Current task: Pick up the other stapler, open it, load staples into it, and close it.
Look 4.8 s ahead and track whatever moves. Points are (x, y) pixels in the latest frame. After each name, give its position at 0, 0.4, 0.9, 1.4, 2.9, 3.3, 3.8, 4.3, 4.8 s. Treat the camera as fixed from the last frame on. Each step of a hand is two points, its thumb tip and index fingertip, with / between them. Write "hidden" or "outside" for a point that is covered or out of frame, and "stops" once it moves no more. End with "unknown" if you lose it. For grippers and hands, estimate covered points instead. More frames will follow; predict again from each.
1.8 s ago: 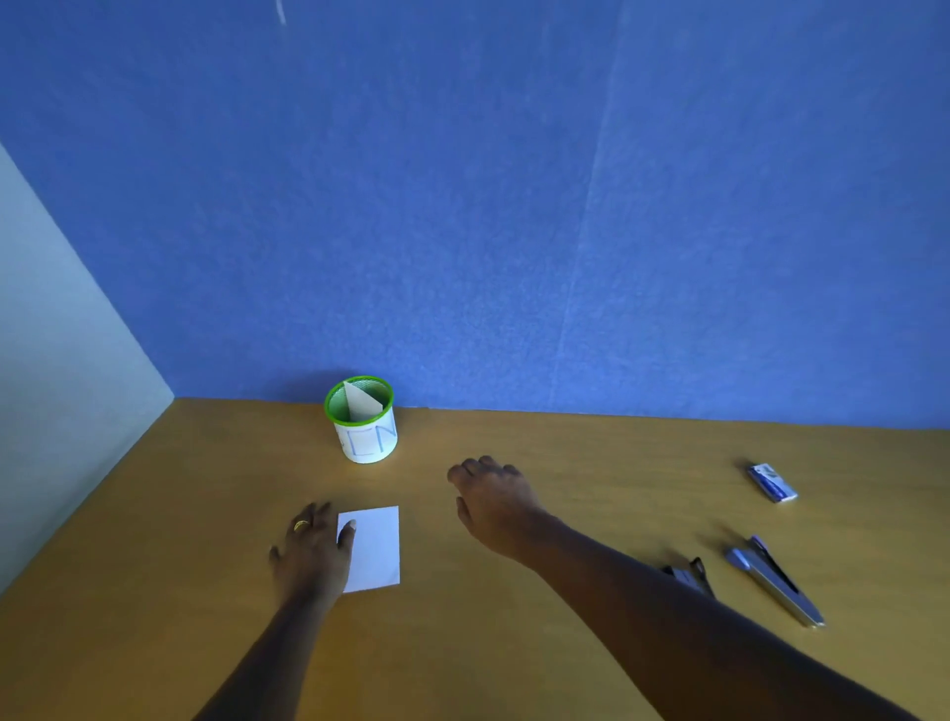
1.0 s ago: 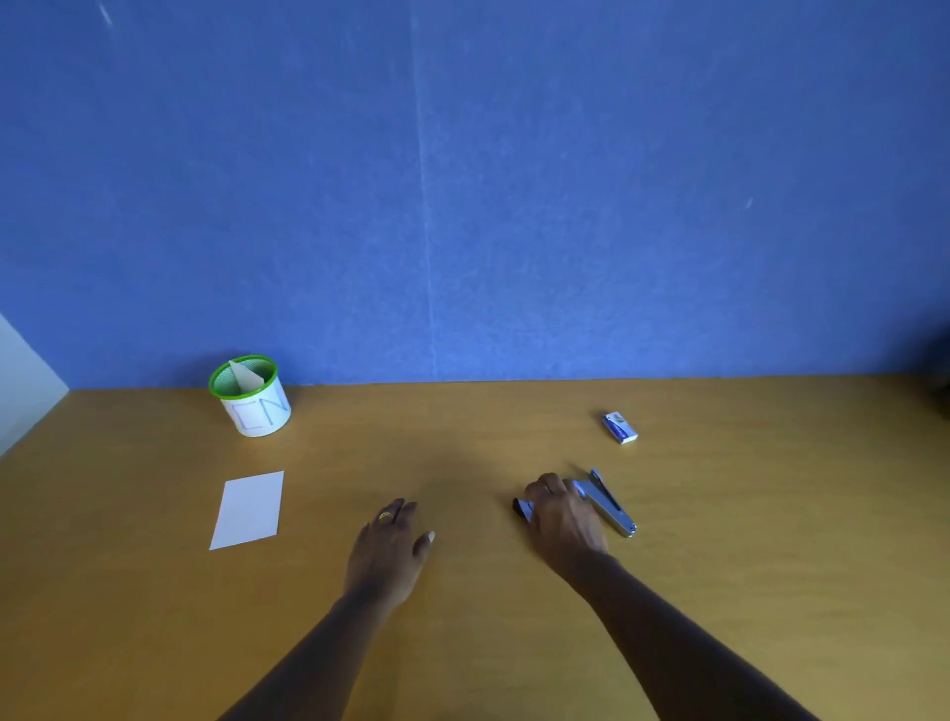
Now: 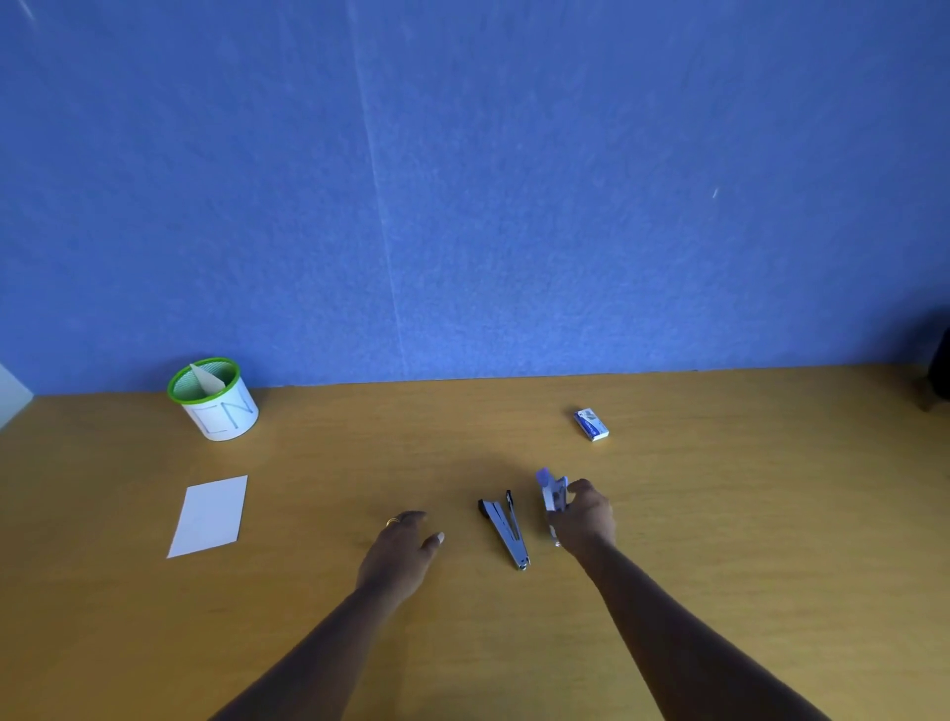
silver stapler with blue tips: (554, 501) (492, 486) (416, 494) (410, 495) (411, 495) (409, 496) (400, 507) (403, 515) (403, 514)
left hand: (440, 527)/(424, 503) (455, 499)/(455, 516) (422, 480)/(437, 497) (406, 470)/(430, 488) (403, 462)/(422, 493) (399, 466)/(421, 487) (409, 444)/(430, 469) (412, 459)/(429, 482) (411, 456)/(432, 470)
right hand: (558, 510)/(568, 492) (485, 503)/(510, 482) (421, 495)/(448, 453) (415, 474)/(429, 451) (415, 476)/(431, 454) (411, 470)/(425, 449) (396, 462)/(413, 466) (402, 472)/(409, 456) (400, 464)/(413, 455)

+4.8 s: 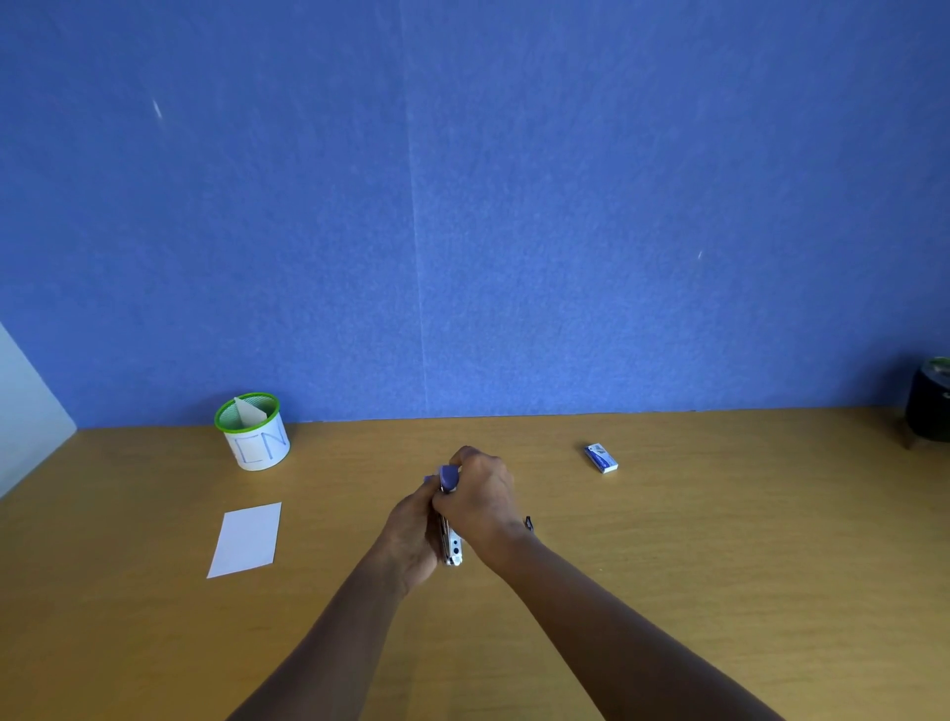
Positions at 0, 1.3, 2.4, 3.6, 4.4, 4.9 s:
silver stapler with blue tips: (448, 517) (446, 516) (425, 493) (442, 512) (440, 514) (425, 509)
left hand: (450, 472)/(469, 482) (431, 471)/(463, 493) (348, 487)/(371, 483) (450, 471)/(476, 488) (453, 469)/(470, 487) (433, 463)/(450, 477)
right hand: (441, 478)/(450, 471) (431, 475)/(451, 464) (467, 464)/(469, 463) (490, 441)/(487, 431) (464, 451)/(464, 441) (445, 468)/(443, 470)

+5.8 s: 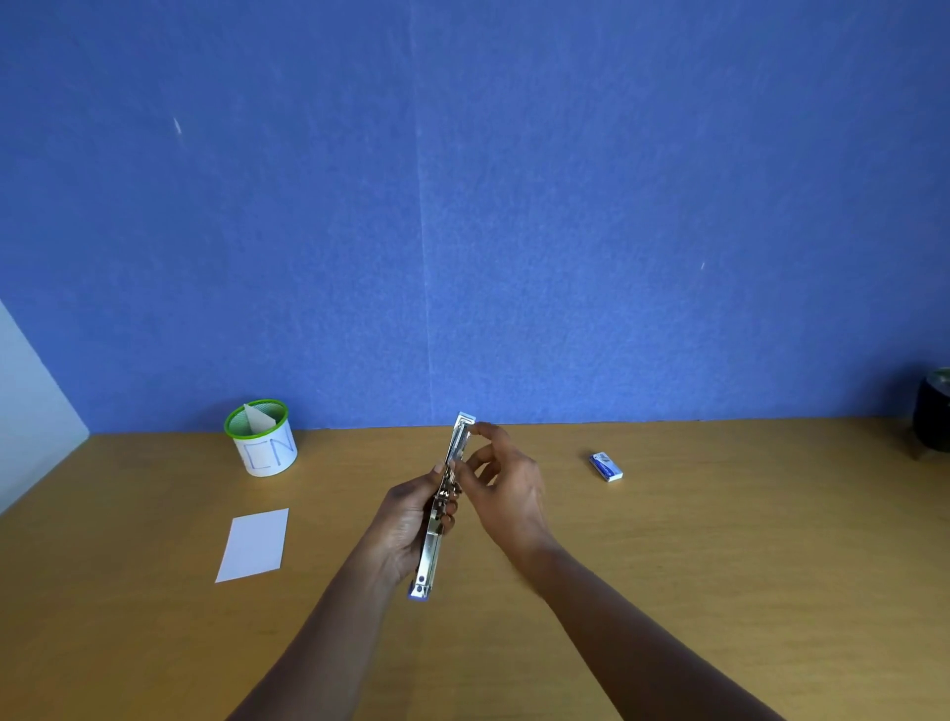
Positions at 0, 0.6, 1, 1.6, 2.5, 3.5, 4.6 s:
silver stapler with blue tips: (442, 505) (443, 505) (444, 505) (443, 505) (446, 505) (462, 474) (377, 583)
left hand: (449, 462)/(462, 475) (454, 462)/(472, 477) (455, 463)/(471, 477) (453, 463)/(468, 478) (455, 465)/(469, 479) (458, 459)/(469, 470) (375, 539)/(396, 549)
right hand: (452, 457)/(463, 426) (473, 450)/(472, 432) (476, 453)/(472, 448) (472, 450)/(468, 429) (483, 466)/(479, 459) (485, 485)/(470, 479) (533, 572)/(530, 575)

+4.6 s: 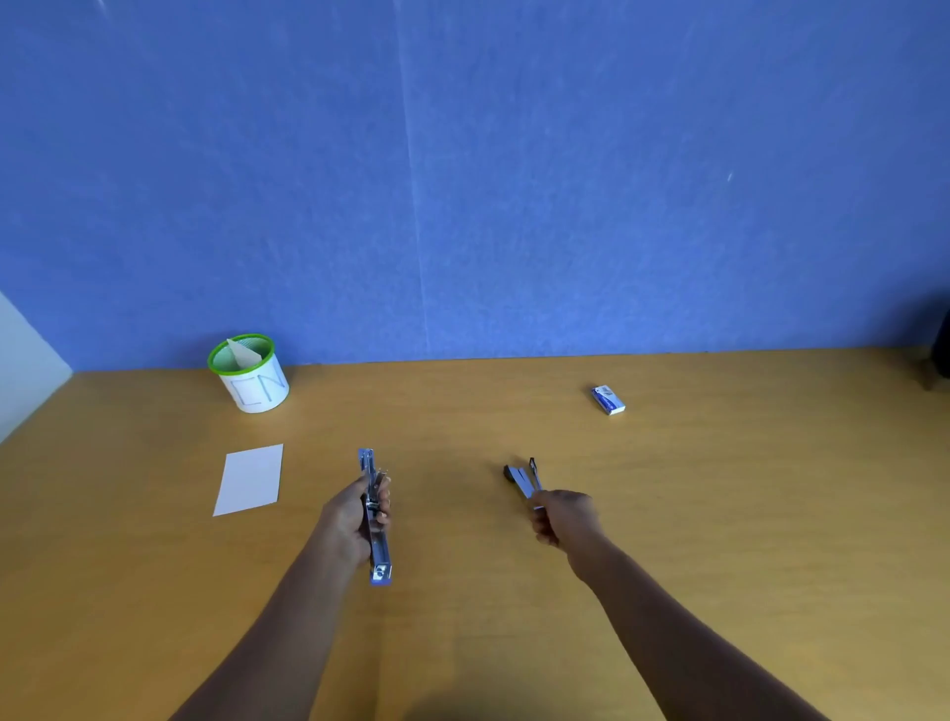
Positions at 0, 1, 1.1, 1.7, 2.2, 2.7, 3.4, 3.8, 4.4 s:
silver stapler with blue tips: (374, 516) (350, 596) (354, 600) (350, 580) (347, 570) (352, 563) stops
left hand: (370, 474)/(392, 484) (344, 549)/(368, 555) (348, 551)/(373, 556) (349, 532)/(374, 538) (345, 522)/(372, 527) (352, 516)/(378, 523) stops
right hand: (532, 504)/(529, 508) (504, 553)/(502, 517) (500, 546)/(508, 497) (486, 508)/(483, 499) (504, 515)/(488, 522) (491, 516)/(486, 496) (501, 516)/(498, 518) (485, 538)/(489, 502) (496, 523)/(495, 527)

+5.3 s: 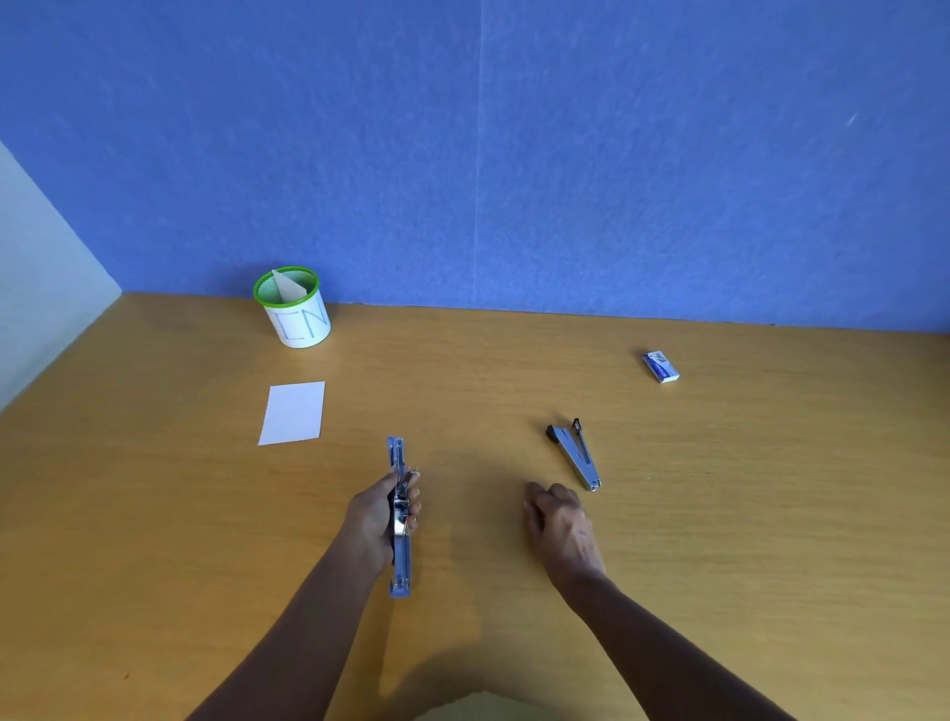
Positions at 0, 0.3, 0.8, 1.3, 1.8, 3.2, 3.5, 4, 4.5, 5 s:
silver stapler with blue tips: (399, 516) (398, 516) (395, 515) (398, 516) (401, 512) (414, 503) (424, 501) stops
left hand: (400, 469)/(425, 479) (397, 470)/(423, 482) (395, 468)/(421, 480) (401, 468)/(424, 480) (403, 465)/(427, 477) (412, 462)/(434, 467) (424, 459)/(454, 467) (425, 458)/(453, 466) (427, 470)/(444, 472) (432, 467)/(450, 473)
right hand: (530, 499)/(528, 479) (545, 496)/(530, 492) (540, 495)/(527, 476) (502, 467)/(498, 469) (480, 443)/(478, 453) (430, 450)/(428, 441) (441, 431)/(440, 414) (454, 436)/(443, 411) (446, 458)/(430, 437) (447, 460)/(430, 441)

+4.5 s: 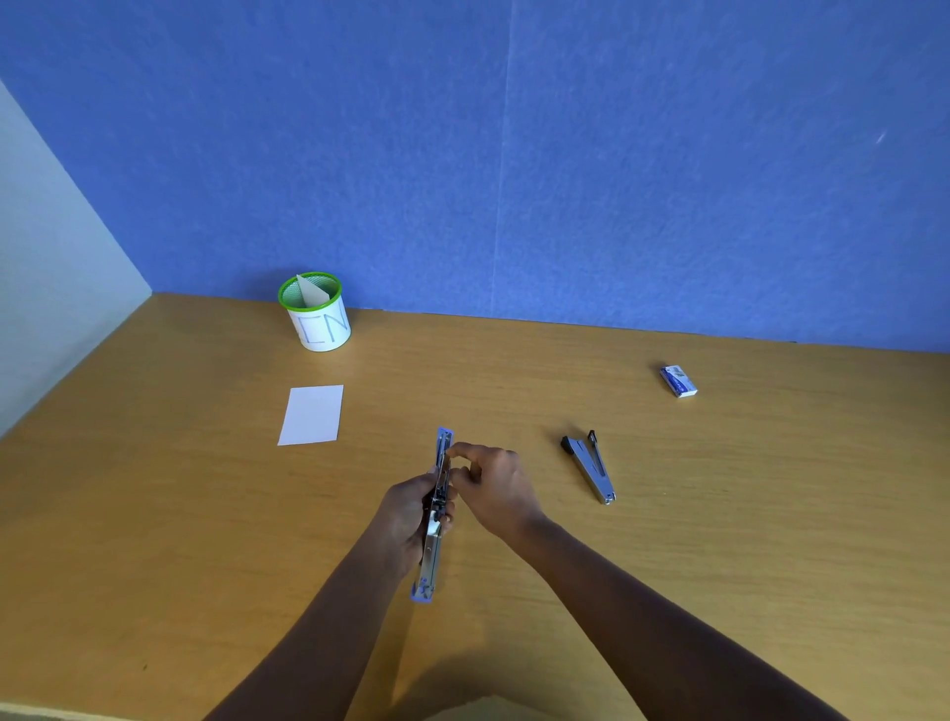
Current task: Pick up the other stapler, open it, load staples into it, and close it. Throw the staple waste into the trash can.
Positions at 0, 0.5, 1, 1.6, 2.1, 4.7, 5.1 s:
silver stapler with blue tips: (435, 513) (438, 513) (431, 506) (433, 473) (464, 477) (460, 455) (460, 455)
left hand: (442, 476)/(459, 479) (447, 474)/(465, 480) (434, 466)/(456, 470) (416, 463)/(433, 466) (456, 482)/(466, 481) (267, 379)/(241, 362) (268, 380)/(242, 363)
right hand: (461, 465)/(445, 444) (462, 467)/(446, 448) (451, 475)/(435, 453) (442, 482)/(457, 472) (473, 462)/(484, 491) (309, 286)/(309, 291) (310, 285)/(317, 286)

